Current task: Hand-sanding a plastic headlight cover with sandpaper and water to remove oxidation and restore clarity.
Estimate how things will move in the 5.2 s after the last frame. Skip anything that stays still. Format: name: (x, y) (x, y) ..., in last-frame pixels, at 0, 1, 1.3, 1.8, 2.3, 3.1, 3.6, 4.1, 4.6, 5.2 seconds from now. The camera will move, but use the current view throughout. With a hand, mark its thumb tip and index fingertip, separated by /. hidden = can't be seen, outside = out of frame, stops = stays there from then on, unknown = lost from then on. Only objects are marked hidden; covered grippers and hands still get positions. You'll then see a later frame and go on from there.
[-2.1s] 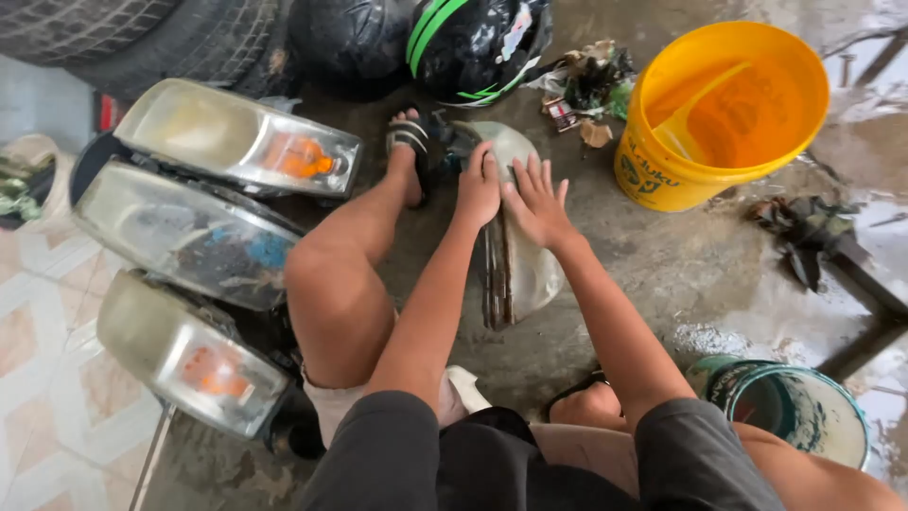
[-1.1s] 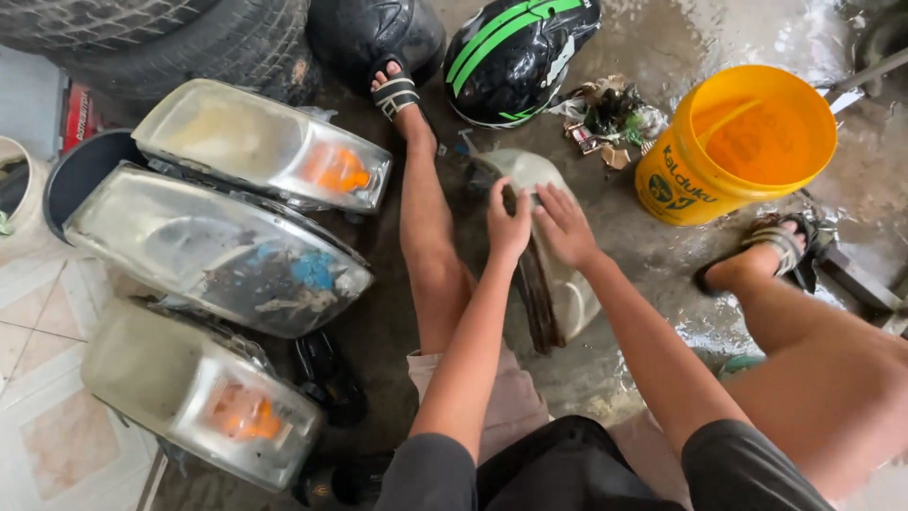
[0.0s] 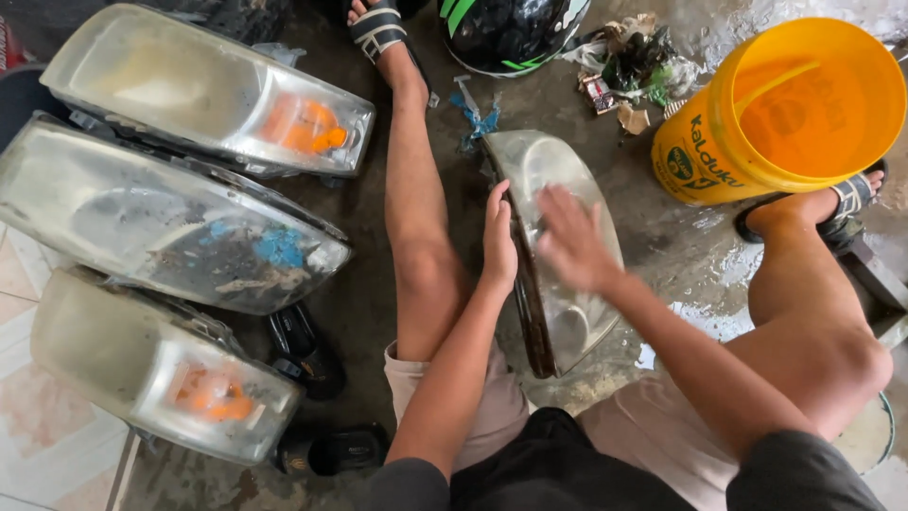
cloudy clear plastic headlight cover: (556, 248) (558, 251) (560, 257) (555, 252) (550, 242) (548, 237) (546, 241) (546, 240) (551, 222) (554, 226)
left hand: (503, 202)/(506, 179) (504, 202)/(508, 182) (525, 216)/(506, 186) (499, 207)/(508, 185) (497, 202)/(502, 183) (488, 194)/(498, 177) (484, 197)/(498, 175) (506, 195)/(496, 177) (521, 204)/(498, 178) (530, 192)/(499, 167)
right hand: (537, 234)/(536, 193) (531, 254)/(540, 201) (583, 202)/(586, 181) (556, 226)/(560, 189) (514, 316)/(507, 243) (523, 303)/(518, 236) (579, 211)/(579, 183) (550, 236)/(563, 193) (518, 330)/(535, 265) (594, 259)/(612, 239)

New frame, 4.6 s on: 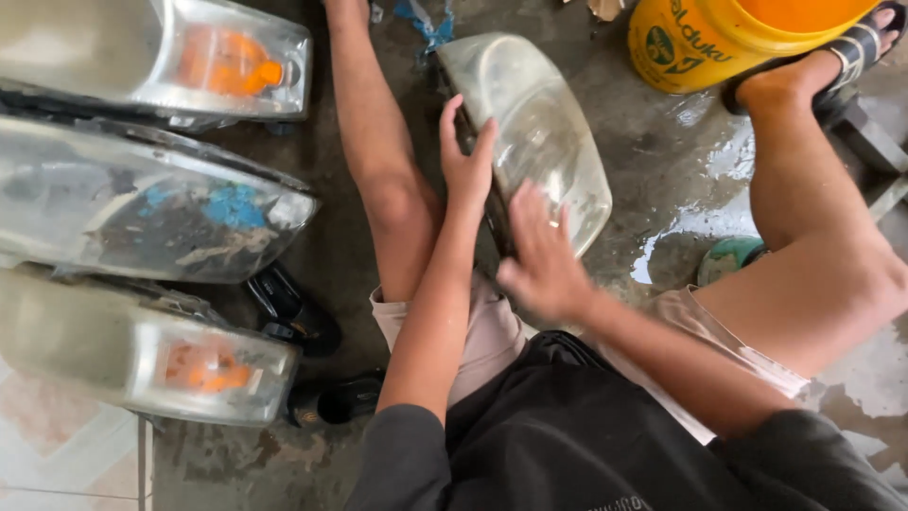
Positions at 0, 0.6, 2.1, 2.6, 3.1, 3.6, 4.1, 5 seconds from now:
cloudy clear plastic headlight cover: (528, 146) (531, 150) (540, 152) (543, 150) (545, 157) (536, 149) (545, 151) (541, 163)
left hand: (493, 128)/(464, 101) (501, 114)/(464, 87) (517, 124)/(482, 89) (519, 122)/(484, 87) (520, 127)/(484, 91) (522, 121)/(485, 84) (521, 127)/(482, 90) (461, 145)/(466, 108)
right hand: (502, 269)/(514, 196) (578, 181)/(597, 156) (550, 266)/(574, 229) (568, 226)/(597, 199) (568, 235)/(587, 198) (601, 144)/(607, 140) (560, 140)/(573, 120) (482, 192)/(491, 128)

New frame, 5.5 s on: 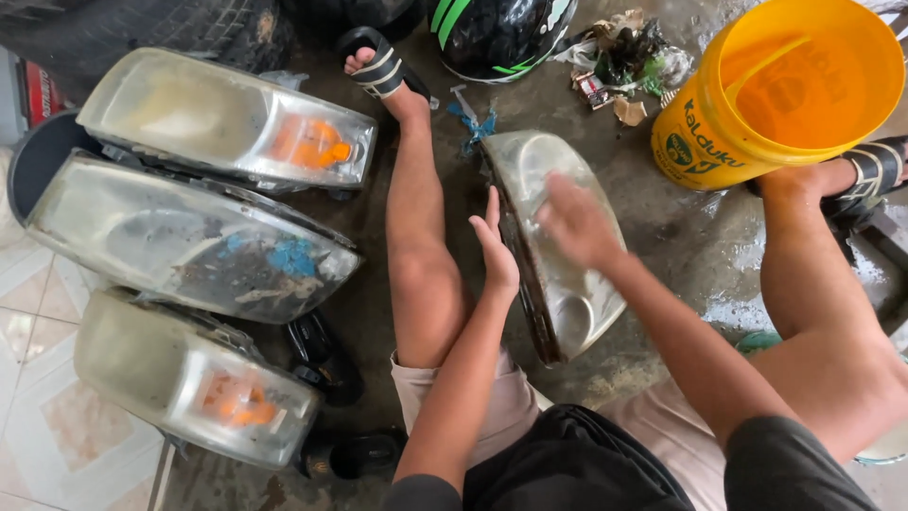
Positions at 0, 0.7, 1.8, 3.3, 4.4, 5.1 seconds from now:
small piece of gray sandpaper: hidden hidden (562, 327) (604, 305) (603, 283) (629, 245)
left hand: (477, 216)/(493, 184) (495, 204)/(496, 179) (496, 200)/(490, 181) (505, 202)/(498, 182) (510, 198)/(496, 182) (525, 200)/(493, 179)
right hand: (542, 219)/(549, 178) (586, 230)/(590, 189) (567, 359)/(546, 337) (596, 318)/(607, 291) (586, 264)/(618, 252) (625, 215)/(632, 224)

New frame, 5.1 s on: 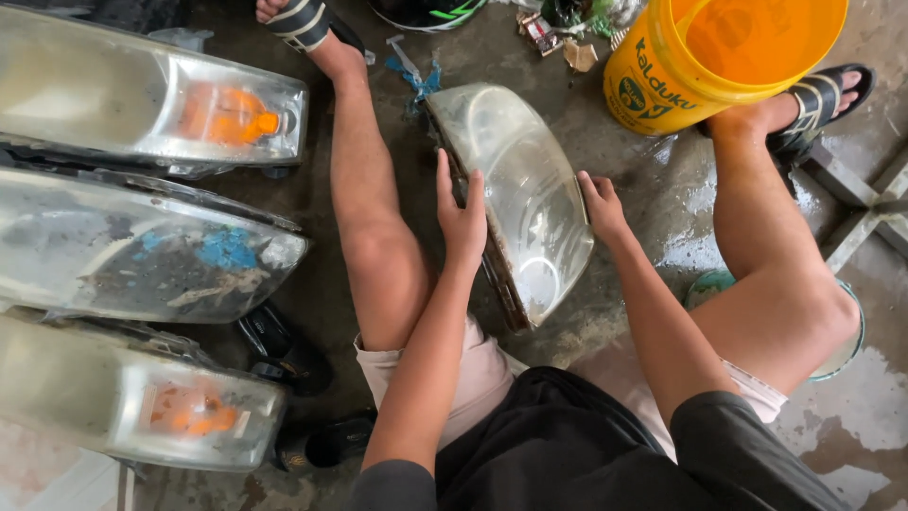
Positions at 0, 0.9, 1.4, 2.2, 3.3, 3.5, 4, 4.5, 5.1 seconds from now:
cloudy clear plastic headlight cover: (511, 199) (513, 193) (522, 162) (510, 175) (495, 171) (504, 171) (507, 168) (502, 162) (496, 155)
small piece of gray sandpaper: (585, 203) (553, 245) (530, 275) (574, 209) hidden hidden hidden hidden hidden
left hand: (476, 168)/(440, 148) (469, 168)/(442, 145) (472, 169)/(441, 153) (479, 179)/(432, 166) (474, 202)/(479, 210) (476, 205)/(487, 212) (475, 199)/(495, 207) (475, 198)/(501, 204) (456, 280)/(450, 206)
right hand: (578, 173)/(586, 181) (534, 266)/(551, 222) (528, 251)/(546, 205) (560, 188)/(592, 161) (560, 157)/(571, 127) (572, 139)/(583, 122) (531, 235)/(533, 174) (494, 317)/(498, 236) (495, 193)/(500, 141)

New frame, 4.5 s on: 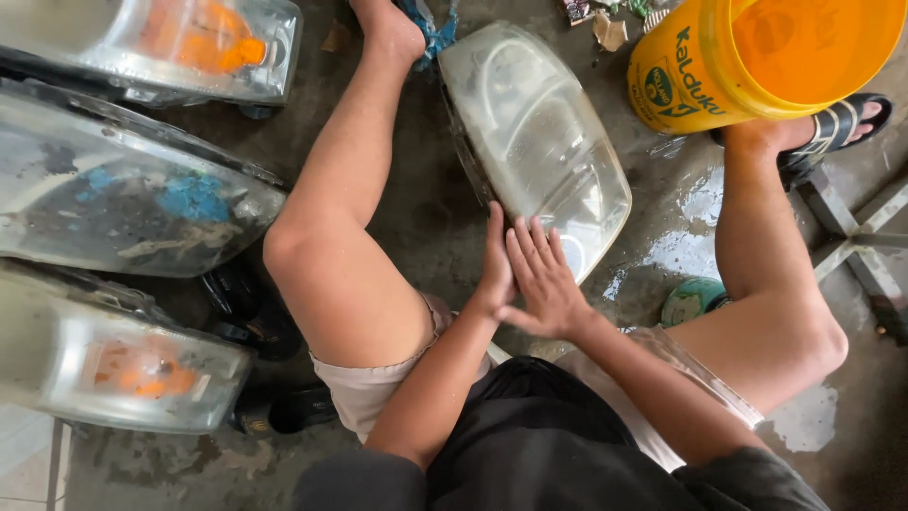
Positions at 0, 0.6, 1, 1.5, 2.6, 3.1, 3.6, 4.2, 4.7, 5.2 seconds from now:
cloudy clear plastic headlight cover: (535, 153) (531, 145) (533, 168) (540, 161) (541, 162) (535, 163) (540, 159) (551, 160) (561, 155) (558, 155)
left hand: (503, 193)/(519, 198) (462, 279)/(465, 193) (498, 194)/(478, 192) (490, 192)/(481, 166) (487, 189)/(472, 171) (491, 180)/(471, 163) (488, 175)/(472, 163) (522, 188)/(539, 212) (527, 193)/(552, 216) (529, 185)/(547, 209)
right hand: (493, 322)/(510, 234) (516, 185)/(533, 127) (579, 90)/(583, 82) (476, 203)/(473, 140) (470, 143)/(503, 85) (587, 124)/(597, 95) (511, 302)/(532, 228) (571, 234)/(608, 192) (593, 220)/(629, 186) (531, 282)/(583, 227)

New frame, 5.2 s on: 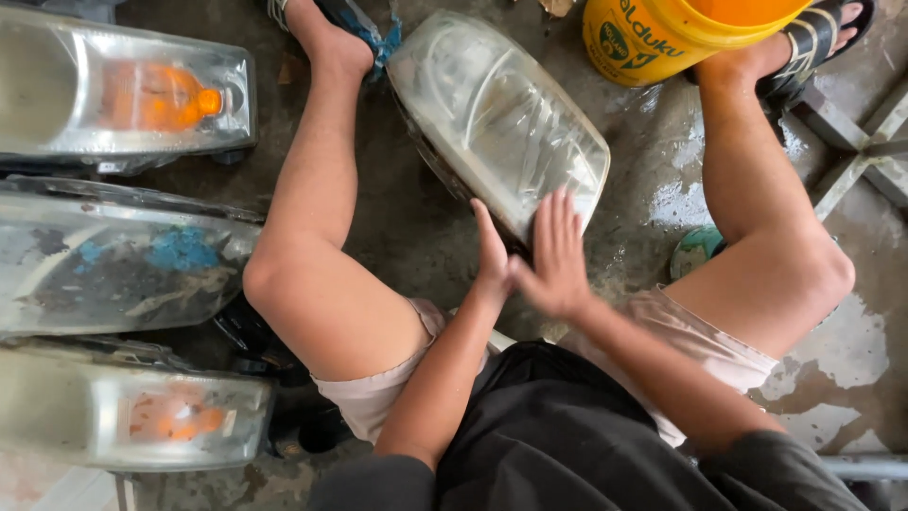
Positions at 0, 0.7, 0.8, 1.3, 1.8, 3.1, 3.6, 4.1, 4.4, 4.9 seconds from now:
cloudy clear plastic headlight cover: (497, 132) (481, 148) (483, 146) (497, 143) (496, 141) (486, 141) (498, 141) (490, 140) (493, 125) (473, 133)
left hand: (468, 169)/(503, 187) (467, 187)/(467, 188) (478, 183)/(451, 178) (465, 178)/(459, 179) (468, 174)/(458, 176) (450, 178)/(447, 177) outside outside outside (296, 6)/(307, 9)
right hand: (503, 260)/(542, 197) (548, 131)/(570, 105) (556, 122)/(575, 97) (475, 279)/(483, 203) (534, 130)/(538, 87) (493, 72)/(501, 47) (422, 230)/(412, 164) (490, 57)/(516, 34) (408, 227)/(409, 149) (482, 53)/(474, 22)

